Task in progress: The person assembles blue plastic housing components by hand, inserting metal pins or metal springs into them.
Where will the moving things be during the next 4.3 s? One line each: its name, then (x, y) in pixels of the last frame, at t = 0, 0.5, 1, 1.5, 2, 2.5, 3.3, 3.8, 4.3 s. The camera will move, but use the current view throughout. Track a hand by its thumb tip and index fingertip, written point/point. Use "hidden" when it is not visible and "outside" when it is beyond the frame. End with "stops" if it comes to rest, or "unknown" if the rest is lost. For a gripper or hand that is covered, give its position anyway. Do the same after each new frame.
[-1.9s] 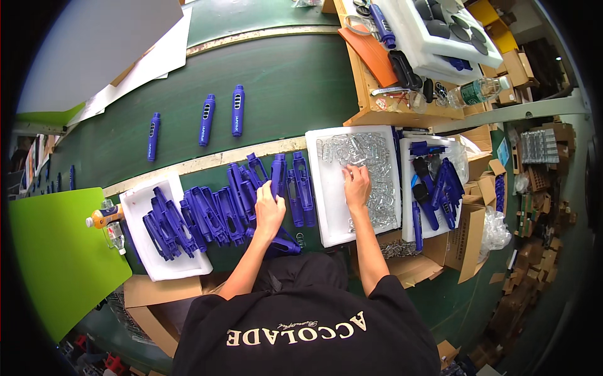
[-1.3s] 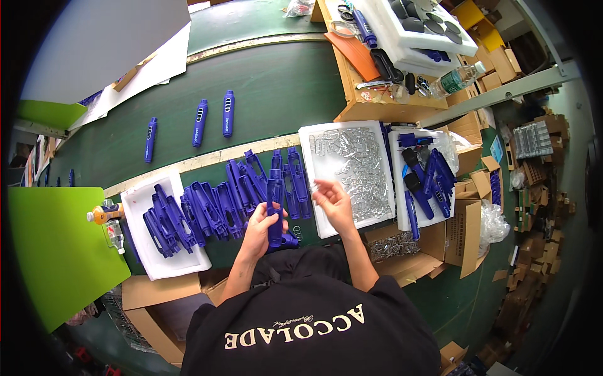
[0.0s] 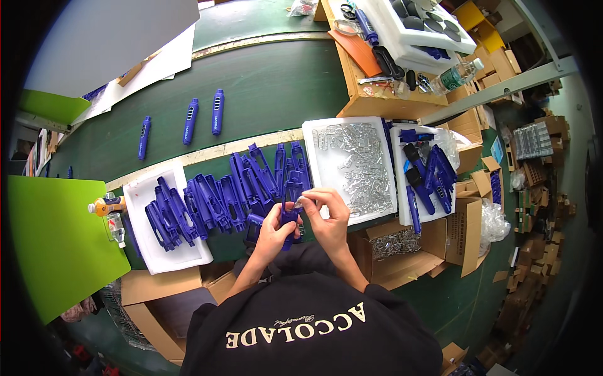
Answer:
blue plastic housing: (291, 205) (290, 194) (290, 191) (247, 171) (229, 150) (211, 91) (172, 112) stops
blue plastic housing: hidden hidden hidden hidden hidden hidden (256, 168) (284, 240) (266, 202)
small shiny metal insert: (298, 204) (274, 190) (255, 178) (239, 168) (223, 146) (211, 89) (172, 105) stops
small shiny metal insert: hidden hidden hidden hidden hidden hidden (321, 147) (301, 181) (266, 192)
left hand: (295, 223)/(295, 206) (293, 208)/(299, 210) (295, 208)/(295, 193) (284, 206)/(272, 179) (278, 199)/(260, 173) (221, 116)/(209, 113) (270, 164)/(260, 144) (284, 240)/(287, 233) (276, 225)/(278, 206)
right hand: (306, 200)/(308, 191) (298, 196)/(303, 181) (299, 193)/(297, 185) (294, 180)/(293, 173) (278, 171)/(270, 170) (326, 160)/(330, 157) (322, 157)/(324, 151) (312, 189)/(312, 183) (285, 201)/(289, 193)

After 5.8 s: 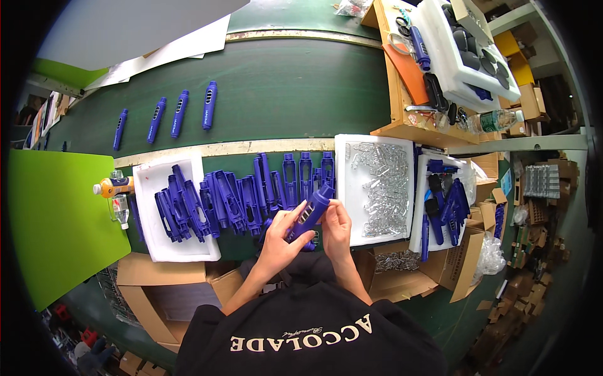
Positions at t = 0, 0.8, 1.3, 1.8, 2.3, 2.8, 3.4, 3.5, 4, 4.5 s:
blue plastic housing: (310, 214) (228, 105) stops
blue plastic housing: (264, 179) (264, 179) (264, 179) (264, 179) (272, 181) (266, 191) (281, 230) (284, 250) (298, 219) (311, 214)
small shiny metal insert: (307, 213) (228, 102) (229, 95) stops
small shiny metal insert: hidden hidden (366, 167) (366, 176) (351, 204) (336, 207) (293, 221) (293, 232) (297, 222) hidden
left hand: (310, 232)/(304, 203) (236, 119)/(222, 120) (261, 142)/(249, 132) (268, 178)/(255, 165) (271, 177)/(262, 170) (270, 183)/(257, 173) (277, 241)/(276, 232) (285, 246)/(289, 237) (296, 233)/(298, 218) (305, 222)/(308, 225)
right hand: (325, 210)/(322, 201) (355, 191)/(358, 185) (357, 165)/(367, 166) (360, 181)/(365, 179) (360, 199)/(357, 199) (344, 202)/(344, 198) (298, 216)/(298, 212) (296, 223)/(297, 217) (306, 218)/(310, 211) (315, 208)/(320, 195)

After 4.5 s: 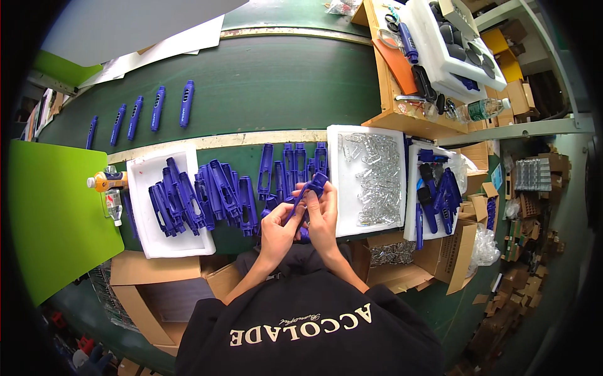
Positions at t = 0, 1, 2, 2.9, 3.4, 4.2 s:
blue plastic housing: (307, 196) (293, 182) (298, 183) (299, 183) (301, 181) (292, 185)
left hand: (301, 208)/(303, 211) (290, 199)/(291, 190) (293, 204)/(293, 194) (293, 204)/(291, 198) (297, 200)/(300, 197) (292, 205)/(288, 192)
right hand: (310, 193)/(314, 180) (297, 184)/(289, 185) (295, 185)/(289, 192) (298, 186)/(309, 174) (302, 185)/(295, 187) (299, 191)/(307, 180)

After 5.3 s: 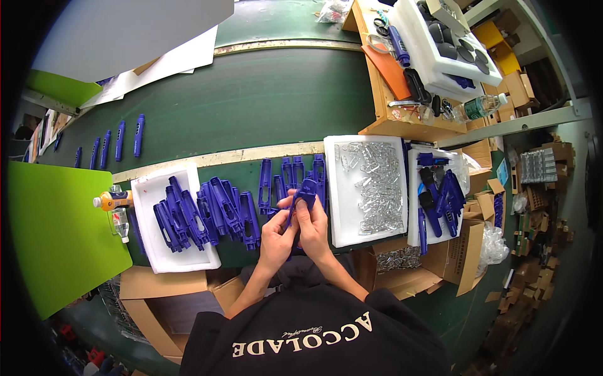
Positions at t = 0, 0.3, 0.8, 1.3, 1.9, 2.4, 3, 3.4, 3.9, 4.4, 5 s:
blue plastic housing: (302, 199) (303, 194) (304, 189) (299, 184) (298, 205) (287, 168) (268, 82) (203, 130) stops
blue plastic housing: (265, 184) (265, 184) (265, 184) (265, 184) (265, 184) (265, 184) (265, 184) (267, 179) (274, 193) (294, 245) (295, 229)
small shiny metal insert: hidden hidden hidden hidden (299, 204) (286, 163) (267, 81) (203, 121) stops
small shiny metal insert: hidden hidden hidden hidden hidden hidden hidden (351, 170) (323, 199) (312, 230) (310, 230)
left hand: (298, 215)/(302, 215) (299, 215)/(303, 209) (302, 212)/(307, 201) (302, 213)/(302, 202) (309, 232)/(291, 198) (297, 208)/(283, 189) (247, 120)/(233, 118) (272, 190)/(258, 178) (273, 196)/(271, 192) (260, 235)/(289, 226) (296, 235)/(298, 222)
right hand: (302, 202)/(299, 193) (303, 201)/(295, 196) (303, 199)/(297, 195) (305, 191)/(299, 184) (311, 203)/(308, 195) (311, 190)/(305, 183) (353, 185)/(359, 180) (345, 173)/(352, 169) (319, 209)/(323, 202) (320, 230)/(322, 225) (322, 228)/(324, 219)

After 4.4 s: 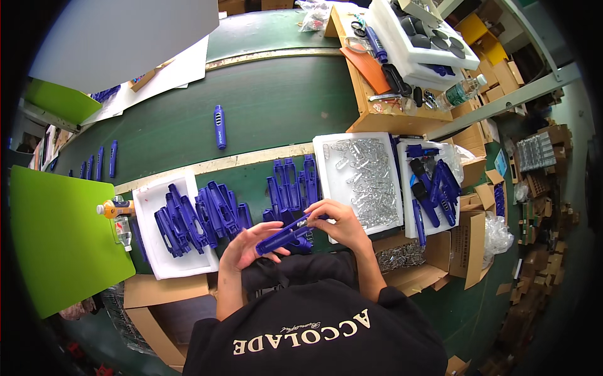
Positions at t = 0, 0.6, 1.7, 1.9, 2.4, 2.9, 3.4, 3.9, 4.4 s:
blue plastic housing: (285, 235) (285, 221) (309, 210) (309, 208) (308, 199) stops
left hand: (253, 229)/(281, 221) (289, 230)/(290, 218) (305, 221)/(308, 213) (305, 220)/(307, 209) (304, 214)/(308, 215) (302, 214)/(306, 215) (305, 213)/(309, 216) (307, 214)/(310, 210) (306, 214)/(308, 211)
right hand: (312, 223)/(312, 218) (311, 219)/(312, 209) (311, 209)/(308, 196) (311, 208)/(309, 197) (311, 200)/(299, 202) (309, 199)/(301, 201) (311, 198)/(302, 197) (308, 201)/(308, 198) (308, 196)/(304, 192)

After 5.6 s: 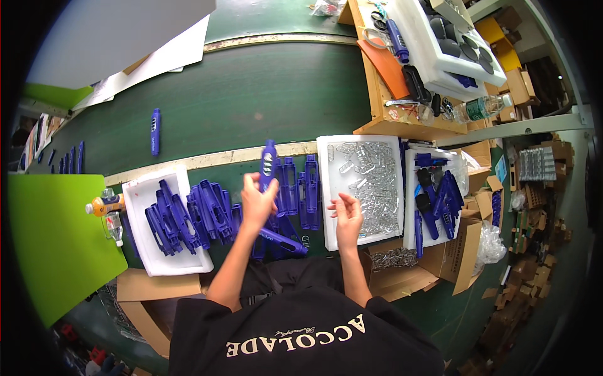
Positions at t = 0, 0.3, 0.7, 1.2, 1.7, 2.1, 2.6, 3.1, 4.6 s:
blue plastic housing: (269, 169) (265, 110) (258, 115) stops
blue plastic housing: (279, 184) (279, 184) (279, 184) (268, 182) (272, 229) (286, 229) (302, 220) (310, 225) (309, 220)
small shiny metal insert: (268, 164) (266, 106) (257, 106) stops
small shiny metal insert: hidden hidden (354, 173) (332, 206) (299, 226) (284, 233) hidden hidden hidden
left hand: (276, 181)/(264, 177) (271, 120)/(256, 121) (281, 153)/(261, 145) (270, 180)/(265, 175) (274, 234)/(270, 214) (287, 240)/(292, 239) (296, 235)/(302, 245) (304, 236)/(310, 236) (313, 238)/(307, 220)
right hand: (338, 200)/(339, 195) (343, 171)/(356, 166) (344, 175)/(351, 170) (336, 201)/(336, 199) (307, 216)/(308, 214) (289, 223)/(294, 219) (306, 223)/(318, 204) (311, 223)/(305, 219) (322, 216)/(325, 208)

